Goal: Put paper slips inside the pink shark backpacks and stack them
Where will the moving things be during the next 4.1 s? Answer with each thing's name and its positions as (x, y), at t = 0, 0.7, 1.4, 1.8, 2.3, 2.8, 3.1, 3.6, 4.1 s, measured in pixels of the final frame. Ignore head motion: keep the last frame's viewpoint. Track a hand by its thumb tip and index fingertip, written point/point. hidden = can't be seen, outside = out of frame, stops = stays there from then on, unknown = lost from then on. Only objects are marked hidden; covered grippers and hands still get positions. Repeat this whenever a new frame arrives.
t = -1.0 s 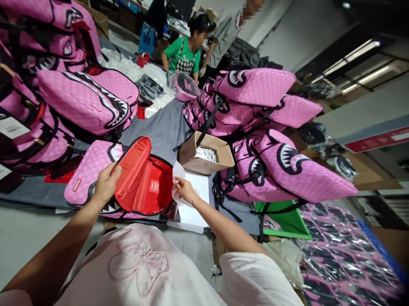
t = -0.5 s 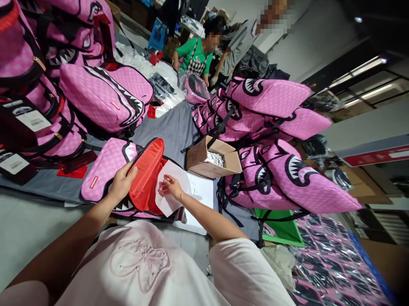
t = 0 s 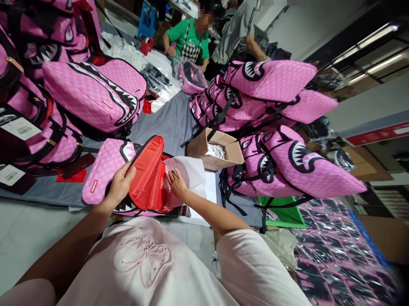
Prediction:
pink shark backpack with red lining: (128, 178) (129, 173) (134, 170) (135, 170) (136, 170) (138, 174) stops
thin white paper slip: (183, 180) (179, 179) (175, 180) (174, 183) (172, 184) (173, 185) (179, 186) (176, 185) (178, 180)
right hand: (171, 187)/(166, 175) (163, 188)/(159, 177) (157, 188)/(157, 170) (155, 196)/(153, 177) (156, 196)/(156, 177) (160, 192)/(161, 178) (188, 188)/(186, 189) (188, 195)/(188, 193) (188, 194)/(187, 192)

